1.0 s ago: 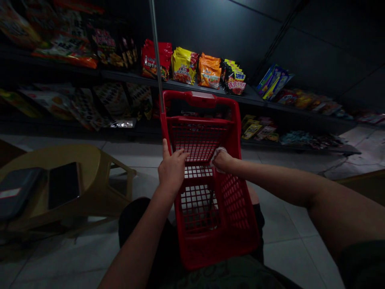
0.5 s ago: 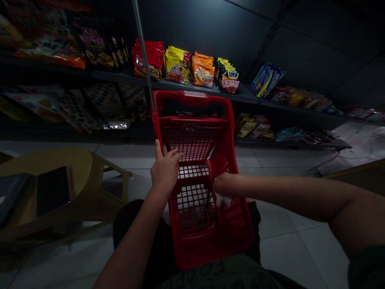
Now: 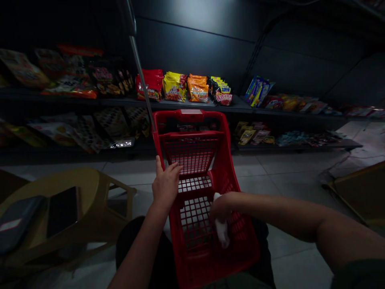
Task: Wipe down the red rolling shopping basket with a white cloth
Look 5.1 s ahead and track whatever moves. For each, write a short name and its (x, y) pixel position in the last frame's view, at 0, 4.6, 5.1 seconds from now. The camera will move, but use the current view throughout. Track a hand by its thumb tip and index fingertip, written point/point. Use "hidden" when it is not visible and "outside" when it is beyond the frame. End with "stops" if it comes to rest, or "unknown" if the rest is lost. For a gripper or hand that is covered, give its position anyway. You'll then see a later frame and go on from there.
red rolling shopping basket: (200, 197) (200, 190) (198, 177)
left hand: (177, 173)/(183, 166) (169, 172)/(170, 154) (171, 163)/(172, 146)

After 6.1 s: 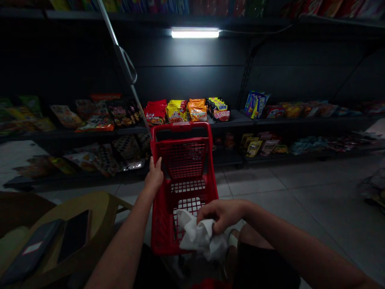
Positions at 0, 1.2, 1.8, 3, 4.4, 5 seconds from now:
red rolling shopping basket: (184, 185) (183, 187) (185, 183) (185, 179) (191, 175) (192, 172)
white cloth: (202, 235) (211, 175) (212, 171) (208, 175) (212, 180) (208, 188)
left hand: (160, 171)/(161, 158) (208, 181)/(202, 173) (205, 182)/(202, 177) (203, 179)/(202, 174) (209, 179)/(206, 171) (208, 180)/(205, 172)
right hand: (213, 235)/(197, 230) (213, 186)/(210, 177) (209, 179)/(206, 173) (206, 183)/(204, 178) (211, 188)/(209, 182) (208, 191)/(207, 187)

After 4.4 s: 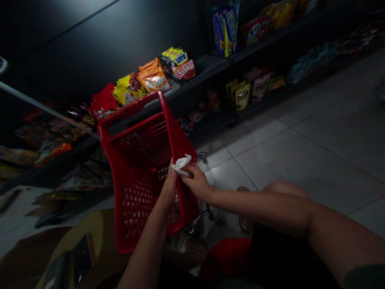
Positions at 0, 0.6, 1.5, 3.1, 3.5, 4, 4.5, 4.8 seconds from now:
red rolling shopping basket: (150, 173) (152, 169) (152, 172) (147, 170) (146, 169) (145, 169) (142, 185) (142, 185)
white cloth: (182, 166) (186, 173) hidden hidden (190, 223) (188, 207) (180, 159) (171, 151)
left hand: (173, 168)/(174, 157) (173, 170)/(173, 159) (175, 173)/(174, 161) (175, 167)/(173, 154) (174, 165)/(173, 154) (173, 164)/(171, 154) (178, 167)/(163, 152) (139, 160)/(139, 155)

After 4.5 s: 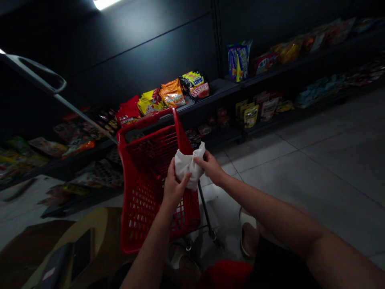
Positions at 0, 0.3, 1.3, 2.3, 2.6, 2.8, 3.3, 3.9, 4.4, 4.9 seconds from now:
white cloth: (189, 166) (183, 158) (187, 165) (184, 165) (187, 161) (198, 152) (192, 166) (185, 170) (190, 156) (186, 188)
left hand: (187, 173)/(176, 158) (157, 162)/(157, 158) (162, 158)/(157, 151) (154, 161)/(156, 161) (175, 157)/(174, 151) (187, 165)/(184, 151) (182, 161)/(180, 156) (180, 171)/(178, 162) (184, 178)/(183, 166) (178, 177)/(179, 165)
right hand: (196, 157)/(195, 152) (212, 142)/(211, 140) (208, 139)/(212, 133) (208, 138)/(211, 141) (199, 143)/(194, 146) (202, 144)/(203, 141) (193, 153)/(190, 151) (185, 184)/(182, 174) (190, 155)/(190, 149) (186, 184)/(184, 181)

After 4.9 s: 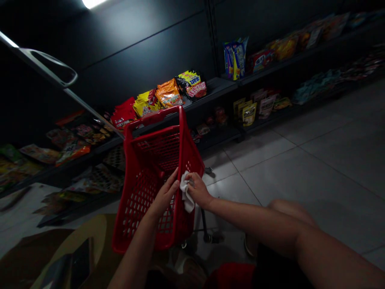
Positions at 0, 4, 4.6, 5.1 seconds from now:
red rolling shopping basket: (158, 181) (158, 179) (159, 174) (159, 172)
white cloth: (187, 191) (196, 186) (190, 216) (180, 212)
left hand: (178, 181)/(179, 168) (176, 192)/(174, 177) (177, 182)/(175, 170) (176, 182)/(175, 170)
right hand: (187, 187)/(184, 184) (197, 180)/(197, 177) (190, 205)/(190, 198) (183, 214)/(178, 210)

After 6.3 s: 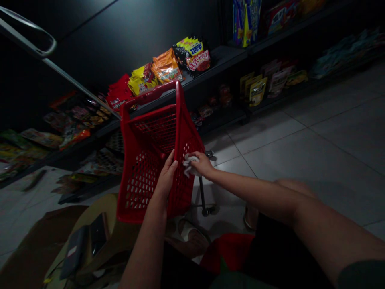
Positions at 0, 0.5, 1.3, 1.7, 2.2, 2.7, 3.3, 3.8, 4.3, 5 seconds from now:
white cloth: (189, 165) (193, 167) (192, 177) (191, 183) (196, 176) (198, 177) (195, 202) (189, 175) (192, 154) (188, 176)
left hand: (177, 161)/(175, 149) (178, 160)/(176, 149) (179, 159)/(176, 147) (179, 158)/(177, 147) (180, 159)/(177, 147) (179, 161)/(177, 149) (179, 160)/(177, 149) (179, 160)/(177, 149) (180, 167)/(178, 155) (180, 173)/(178, 159)

